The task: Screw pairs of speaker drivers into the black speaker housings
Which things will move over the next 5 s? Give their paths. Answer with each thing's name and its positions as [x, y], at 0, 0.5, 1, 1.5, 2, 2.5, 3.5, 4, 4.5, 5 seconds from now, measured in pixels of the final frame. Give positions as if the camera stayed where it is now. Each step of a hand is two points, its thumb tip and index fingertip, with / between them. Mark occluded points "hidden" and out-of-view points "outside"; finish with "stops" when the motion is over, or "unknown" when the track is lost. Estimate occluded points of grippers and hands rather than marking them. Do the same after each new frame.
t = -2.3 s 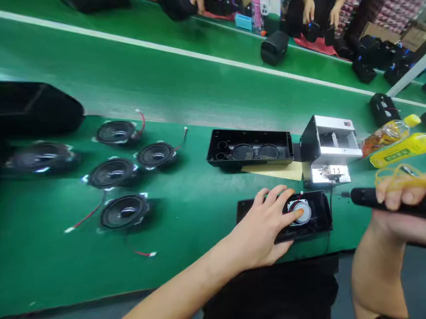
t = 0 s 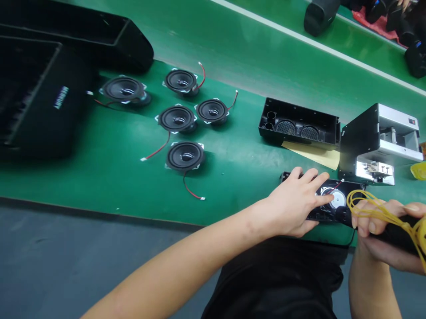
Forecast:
black electric screwdriver with yellow cord: [393, 232] [402, 242] outside outside outside outside hidden hidden [384, 213] [385, 231]
left hand: [316, 223]/[330, 198] [316, 223]/[329, 200] [304, 222]/[321, 194] [295, 206]/[307, 195] [295, 206]/[308, 193] [294, 207]/[307, 193] [301, 201]/[305, 183] [302, 208]/[305, 188] [304, 209]/[306, 189] [305, 211]/[305, 189]
right hand: [414, 234]/[384, 196] [367, 238]/[392, 221] outside outside outside outside unknown

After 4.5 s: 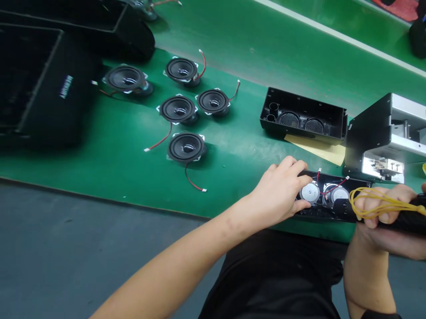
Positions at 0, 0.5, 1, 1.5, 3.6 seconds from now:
black electric screwdriver with yellow cord: [393, 215] [393, 234] [408, 251] outside [384, 237]
left hand: [305, 205]/[308, 184] [306, 206]/[308, 185] [306, 207]/[307, 186] [306, 215]/[312, 185] [300, 221]/[310, 194]
right hand: [387, 230]/outside [370, 239]/[376, 221] [354, 240]/[379, 224] outside outside/[398, 235]

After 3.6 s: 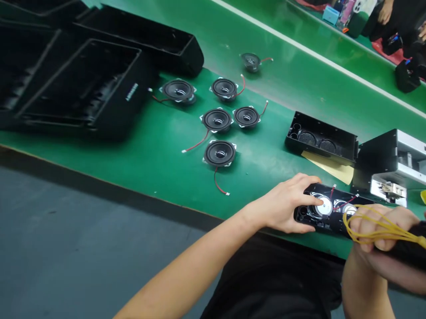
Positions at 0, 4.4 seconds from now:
black speaker housing: [335, 211] [402, 89]
round speaker driver with red-black lead: [247, 116] [205, 134]
left hand: [314, 232]/[323, 207] [173, 112]/[217, 123]
right hand: outside/[411, 238] [304, 148]/[294, 144]

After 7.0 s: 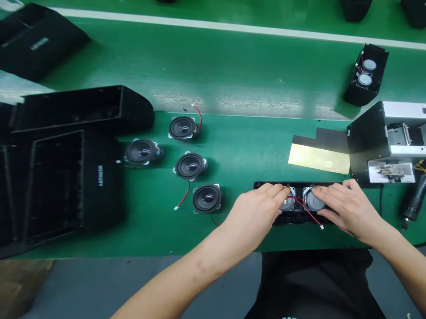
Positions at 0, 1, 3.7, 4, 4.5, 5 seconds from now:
black electric screwdriver with yellow cord: [415, 200] [415, 200] hidden outside outside outside
black speaker housing: [300, 203] [300, 203] [292, 197] [307, 201] [311, 205] [312, 205]
round speaker driver with red-black lead: [314, 198] [312, 199] [343, 206] stops
left hand: [274, 209]/[288, 192] [276, 210]/[285, 198] [303, 216]/[317, 192] [316, 215]/[329, 197] [320, 223]/[335, 201] [332, 214]/[334, 196]

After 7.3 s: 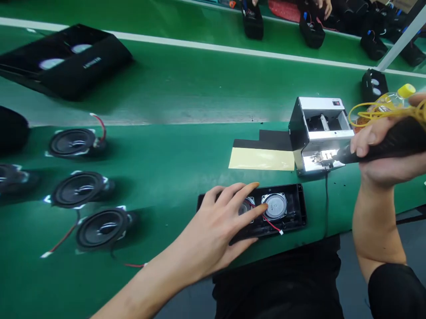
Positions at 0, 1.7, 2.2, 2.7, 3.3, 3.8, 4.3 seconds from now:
black electric screwdriver with yellow cord: [393, 142] hidden [295, 175] [286, 177] [304, 172] [335, 193] [355, 192]
black speaker housing: [252, 214] [275, 210] [277, 209] [277, 208] [274, 210] [275, 211] [276, 206]
left hand: [255, 230]/[267, 208] [267, 238]/[283, 209] [271, 240]/[287, 207] [271, 240]/[286, 208] [274, 245]/[285, 211] [275, 199]/[275, 201] [275, 192]/[277, 195]

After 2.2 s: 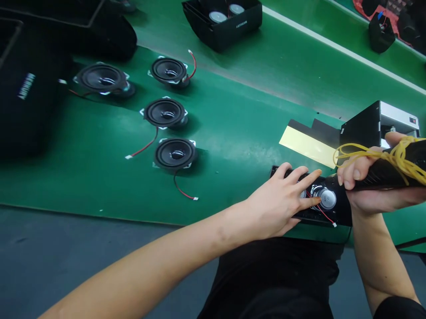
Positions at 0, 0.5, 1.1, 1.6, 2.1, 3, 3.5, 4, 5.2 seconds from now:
black electric screwdriver with yellow cord: [393, 171] [384, 170] [385, 173] [419, 202] [418, 210] [411, 220] [406, 227] hidden [379, 169]
left hand: [298, 222]/[323, 198] [299, 222]/[322, 199] [304, 227]/[323, 201] [312, 187]/[309, 190] [310, 181]/[309, 185] [323, 216]/[317, 219] [326, 214]/[317, 216] [316, 231]/[318, 202] [306, 221]/[322, 198]
right hand: outside/[369, 152] outside/[384, 140] outside/[370, 164] outside outside unknown

